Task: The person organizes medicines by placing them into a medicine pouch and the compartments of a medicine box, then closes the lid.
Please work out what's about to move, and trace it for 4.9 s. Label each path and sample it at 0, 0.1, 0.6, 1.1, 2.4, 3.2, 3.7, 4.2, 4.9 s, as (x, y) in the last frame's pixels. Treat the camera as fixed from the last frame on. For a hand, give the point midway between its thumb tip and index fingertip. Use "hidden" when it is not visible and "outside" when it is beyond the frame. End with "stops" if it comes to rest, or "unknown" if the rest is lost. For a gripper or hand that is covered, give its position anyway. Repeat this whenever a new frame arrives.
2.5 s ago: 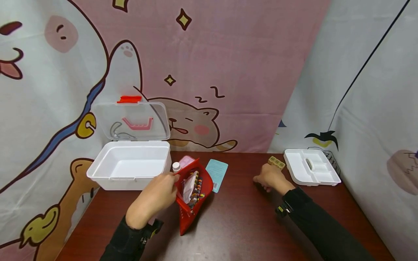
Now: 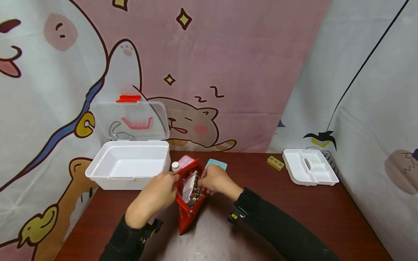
light blue packet: (216, 166) (216, 166) (216, 166) (213, 176) (214, 175) (215, 177) (218, 178) (223, 173) (217, 165)
right hand: (203, 186) (202, 186) (202, 185) (213, 171) (220, 172) (222, 175) (224, 171) (229, 165) (222, 154)

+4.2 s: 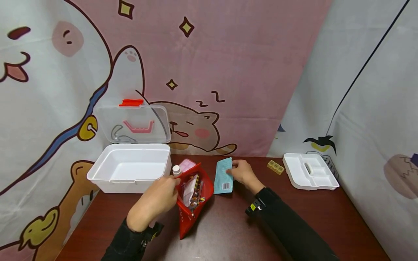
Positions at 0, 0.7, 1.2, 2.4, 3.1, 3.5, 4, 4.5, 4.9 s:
light blue packet: (223, 176) (217, 168) (206, 186) (191, 191) (191, 192) (192, 192) (192, 193) (191, 191) (192, 188)
left hand: (180, 190) (180, 189) (180, 189) (180, 189) (181, 188) (181, 187) (181, 187) (178, 185) (181, 180)
right hand: (230, 169) (222, 158) (207, 175) (195, 184) (199, 180) (213, 182) (215, 200) (213, 196) (210, 186)

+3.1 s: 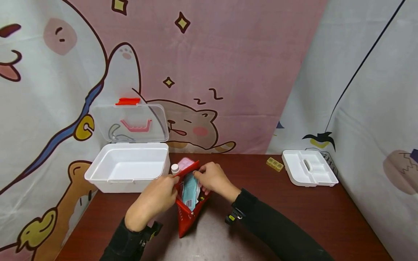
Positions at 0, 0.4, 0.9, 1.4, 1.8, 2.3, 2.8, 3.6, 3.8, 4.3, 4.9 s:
red zippered medicine pouch: (191, 198) (192, 197) (192, 197) (190, 196) (192, 191) (193, 181) (198, 182) stops
light blue packet: (190, 191) (190, 191) (190, 192) (190, 190) (191, 187) (193, 178) (197, 176) (197, 173) (198, 173) (199, 174) hidden
left hand: (179, 188) (180, 186) (179, 187) (176, 184) (179, 179) (188, 170) (195, 174) (196, 203) stops
right hand: (197, 178) (212, 181) (214, 198) (212, 194) (209, 184) (206, 174) (210, 173) (203, 205) (202, 208) (202, 204) (206, 191)

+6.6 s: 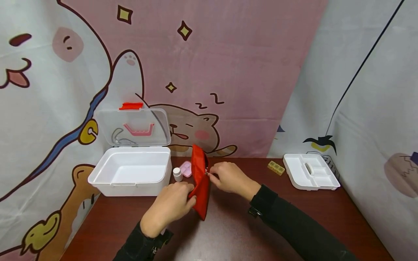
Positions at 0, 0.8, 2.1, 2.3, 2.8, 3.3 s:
red zippered medicine pouch: (201, 182) (202, 183) (205, 183) (208, 181) (215, 177) (214, 169)
left hand: (193, 200) (189, 203) (190, 196) (188, 191) (196, 189) (193, 174)
right hand: (212, 178) (223, 160) (221, 162) (228, 168) (237, 171) (237, 166)

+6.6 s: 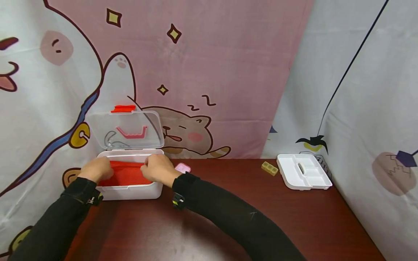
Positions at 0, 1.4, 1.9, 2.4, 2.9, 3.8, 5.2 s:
white compartment tray: (304, 171) (304, 171) (304, 171) (303, 172) (304, 172) (256, 171) (225, 191)
left hand: (108, 172) (240, 203) (277, 189) (290, 186) (289, 187) (237, 183) (206, 191)
right hand: (148, 171) (264, 186) (323, 182) (326, 188) (330, 192) (282, 190) (252, 185)

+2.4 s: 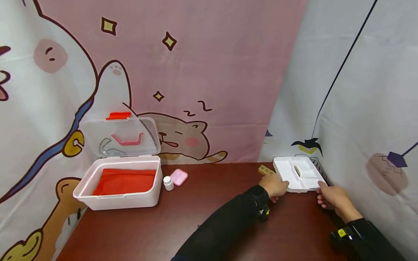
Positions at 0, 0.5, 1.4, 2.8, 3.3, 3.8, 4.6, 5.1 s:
white compartment tray: (299, 174) (300, 174) (253, 174) (223, 195) stops
left hand: (287, 188) (286, 190) (234, 187) (204, 196) (207, 186) (206, 185) (208, 189) (205, 191)
right hand: (322, 189) (326, 193) (280, 193) (249, 188) (247, 170) (274, 164) (266, 171) (262, 171)

